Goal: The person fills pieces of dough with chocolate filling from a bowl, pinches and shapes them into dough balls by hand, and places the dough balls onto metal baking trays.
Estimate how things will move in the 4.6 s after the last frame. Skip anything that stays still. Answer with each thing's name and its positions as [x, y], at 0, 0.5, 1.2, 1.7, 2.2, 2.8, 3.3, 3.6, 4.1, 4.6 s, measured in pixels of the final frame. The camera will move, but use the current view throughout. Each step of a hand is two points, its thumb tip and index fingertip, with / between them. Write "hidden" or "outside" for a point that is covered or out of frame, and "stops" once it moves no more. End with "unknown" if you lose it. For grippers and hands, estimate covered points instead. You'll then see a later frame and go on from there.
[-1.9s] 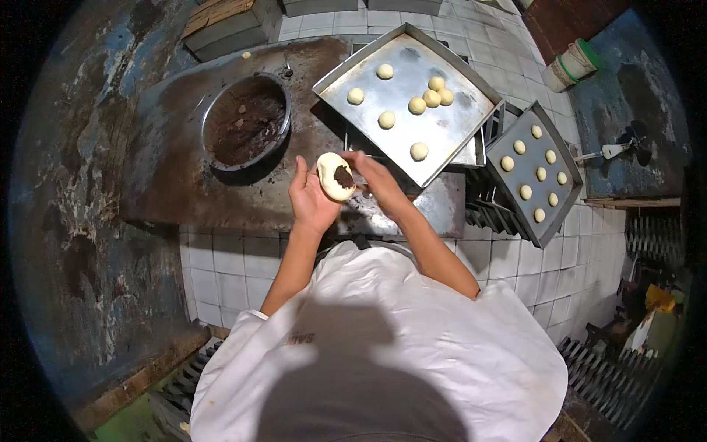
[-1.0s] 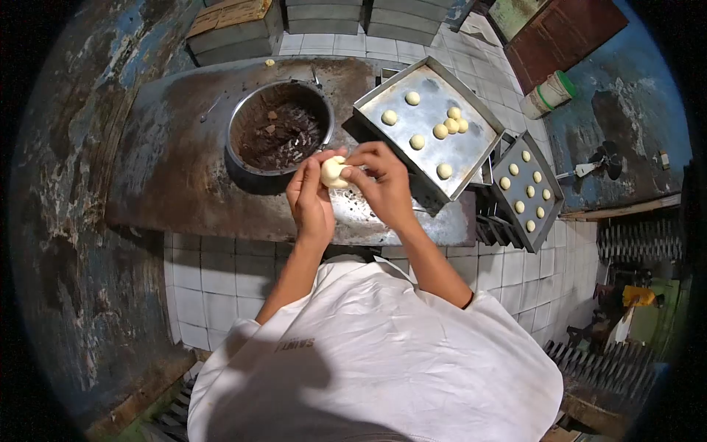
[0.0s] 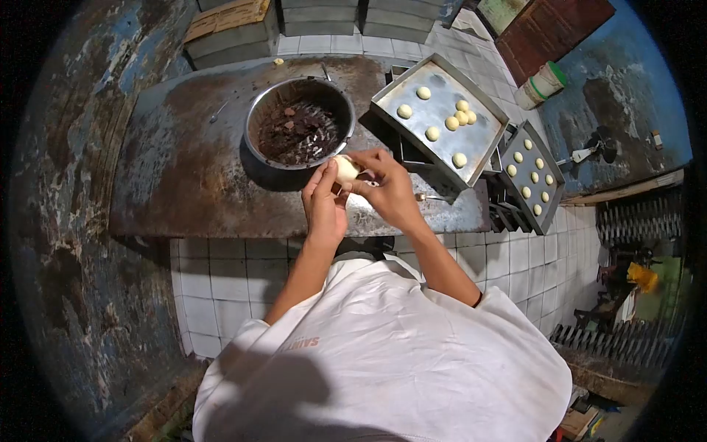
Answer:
pale dough ball: [345, 169] [396, 156] [452, 141] [438, 79] stops
pale dough ball: [452, 123] [452, 123] [452, 123] [452, 123] [452, 123] [437, 146] [389, 185] [332, 205] [271, 222] [279, 198]
metal spoon: [431, 198] [431, 198] [431, 198] [431, 198] [431, 198] [431, 198] [424, 189] [420, 183] [365, 164] [288, 142]
left hand: [330, 164]/[339, 158] [393, 137]/[400, 137] [460, 121]/[457, 123] [362, 188]/[358, 188] [365, 177]/[361, 180] [457, 119]/[451, 118] [386, 152]/[404, 154] [319, 173]/[322, 172] [241, 205]/[248, 202] [257, 183]/[262, 179]
right hand: [352, 179]/[352, 161] [405, 150]/[407, 144] [455, 138]/[443, 137] [440, 75]/[439, 76] [447, 86]/[448, 82] [470, 116]/[458, 119] [427, 173]/[427, 173] [433, 193]/[434, 187] [294, 145]/[286, 143] [300, 141]/[309, 142]

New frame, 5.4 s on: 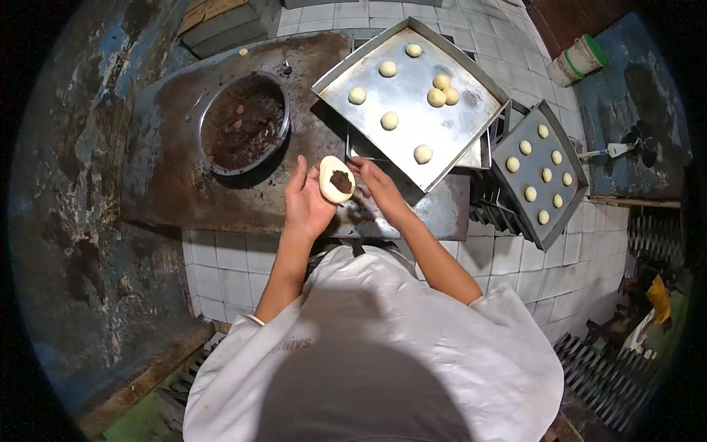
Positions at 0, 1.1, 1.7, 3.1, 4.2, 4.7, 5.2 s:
pale dough ball: [336, 180] [273, 182] [255, 191] [367, 186] hidden [450, 119] [450, 119]
pale dough ball: [435, 97] [435, 97] [435, 97] [435, 97] [434, 96] [380, 133] [321, 182]
left hand: [295, 159]/[330, 157] [207, 201]/[217, 184] [180, 210]/[192, 198] [371, 160]/[382, 163] [287, 191]/[290, 188] [372, 125]/[372, 119] [295, 169]/[315, 165]
right hand: [365, 167]/[354, 162] [224, 204]/[224, 186] [204, 213]/[205, 204] [369, 178]/[361, 176] [436, 101]/[436, 93] [399, 117]/[386, 120] [369, 187]/[377, 184]

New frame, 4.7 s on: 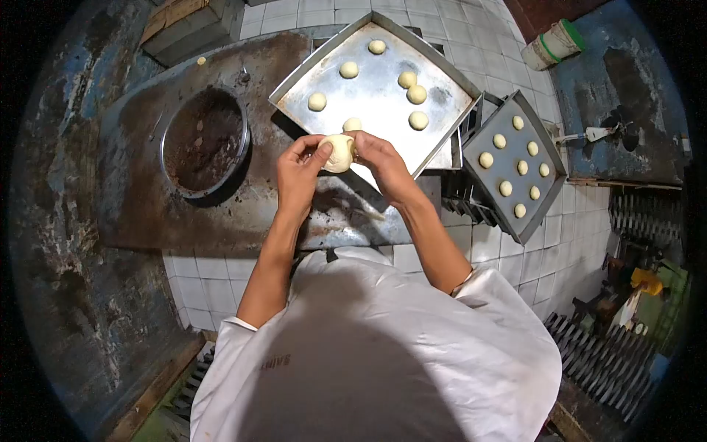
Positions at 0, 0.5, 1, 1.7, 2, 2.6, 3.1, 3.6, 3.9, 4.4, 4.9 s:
pale dough ball: [337, 152] [281, 203] [196, 227] [178, 235] [186, 209] [276, 216] [296, 228] [214, 247] [200, 248] [185, 263] [191, 252]
metal spoon: hidden hidden hidden [214, 170] [196, 194] [331, 208] hidden hidden hidden [352, 216] [352, 216]
left hand: [327, 147]/[327, 138] [255, 193]/[274, 187] [179, 217]/[185, 216] [159, 236]/[165, 231] [165, 208]/[171, 200] [231, 207]/[267, 197] [292, 247]/[286, 216] [184, 250]/[199, 236] [182, 254]/[182, 229] [161, 265]/[167, 250] [172, 252]/[178, 242]
right hand: [353, 140]/[339, 143] [334, 201]/[342, 195] [209, 171]/[203, 165] [207, 167]/[211, 164] [185, 204]/[190, 200] [329, 211]/[339, 205] [303, 240]/[292, 209] [222, 256]/[215, 242] [200, 263]/[197, 246] [177, 263]/[177, 249] [187, 258]/[184, 245]

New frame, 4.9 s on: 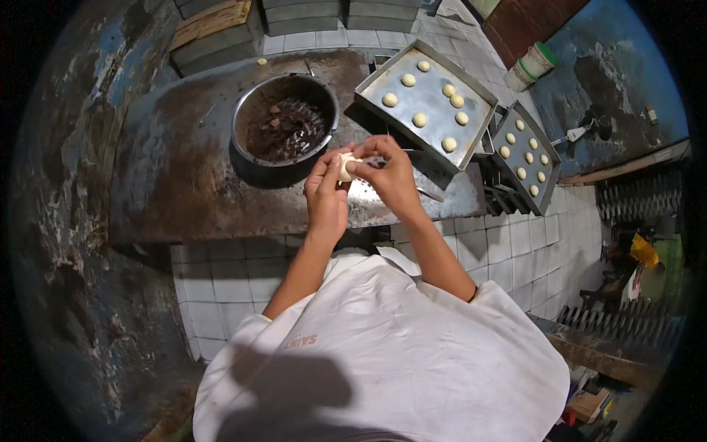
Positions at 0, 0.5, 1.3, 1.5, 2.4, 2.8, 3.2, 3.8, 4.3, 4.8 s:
pale dough ball: [347, 167] [390, 153] [434, 97] stops
pale dough ball: [456, 101] [456, 101] [456, 101] [456, 101] [447, 111] [424, 137] [372, 158] [263, 194] [260, 196] [350, 154]
metal spoon: [428, 194] [428, 194] [428, 194] [428, 194] [428, 194] [428, 194] [428, 194] [346, 167] [279, 147] [370, 162]
left hand: [334, 158]/[343, 149] [386, 130]/[392, 138] [369, 162]/[370, 162] [346, 194]/[347, 193] [445, 108]/[438, 107] [438, 121]/[438, 121] [359, 141]/[369, 140] [242, 188]/[248, 184] [236, 193]/[243, 187] [334, 142]/[344, 133]
right hand: [358, 161]/[360, 146] [402, 152]/[399, 145] [432, 107]/[439, 91] [436, 89]/[437, 89] [466, 104]/[459, 104] [441, 118]/[437, 127] [421, 177]/[420, 174] [294, 134]/[288, 130] [291, 143]/[290, 143] [381, 167]/[385, 167]

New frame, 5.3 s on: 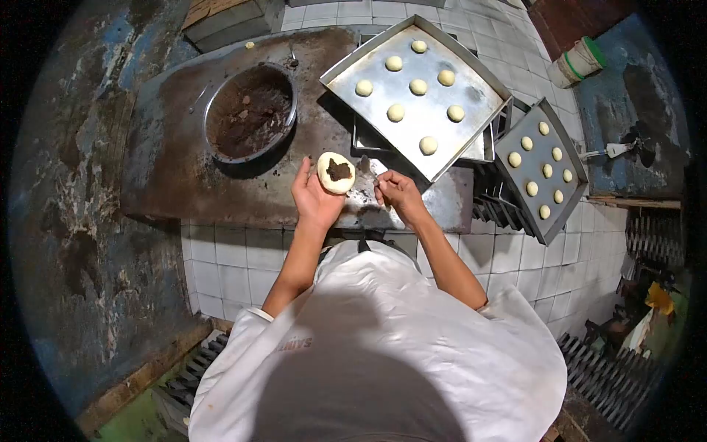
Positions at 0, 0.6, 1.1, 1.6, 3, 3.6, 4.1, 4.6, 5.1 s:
pale dough ball: [336, 172] [343, 186] [310, 171] [241, 167] [204, 189] [299, 162] [459, 100] [469, 97] [477, 96]
metal spoon: [370, 172] hidden hidden hidden [395, 195] stops
left hand: [304, 159]/[329, 151] [308, 170]/[338, 163] [311, 192]/[306, 163] [207, 170]/[221, 157] [183, 188]/[191, 181] [282, 137]/[299, 145] [364, 117]/[371, 115] [308, 145]/[311, 146] [345, 111]/[348, 111]
right hand: [378, 182]/[376, 185] [367, 172]/[364, 171] [323, 183]/[317, 161] [236, 175]/[241, 159] [189, 196]/[195, 187] [292, 156]/[303, 145] [456, 94]/[464, 90] [469, 77]/[476, 73] [448, 77]/[452, 75]

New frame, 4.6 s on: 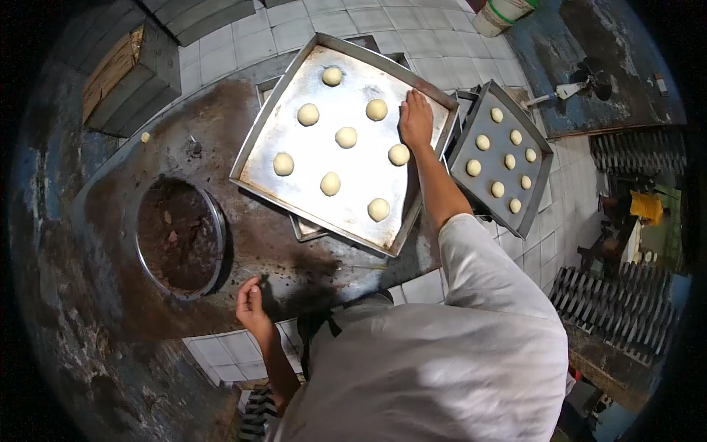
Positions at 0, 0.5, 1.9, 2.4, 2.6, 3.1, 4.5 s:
pale dough ball: [410, 133] [416, 117] stops
pale dough ball: [377, 109] [375, 111] [200, 324] [196, 318] [197, 316] [194, 315] [185, 328]
metal spoon: [358, 264] [358, 264] [338, 247] [311, 258] [307, 261] [313, 257] [183, 273]
left hand: [254, 286]/[257, 281] [274, 248]/[277, 242] [181, 323]/[186, 317] [177, 315]/[181, 309] [182, 314]/[184, 306] [175, 310]/[178, 305] [168, 334]/[171, 327]
right hand: [403, 102]/[410, 91] [379, 116]/[383, 110] [334, 256]/[348, 252] [311, 277]/[319, 276] [307, 281]/[315, 279] [313, 280]/[320, 278] [190, 276]/[189, 275]

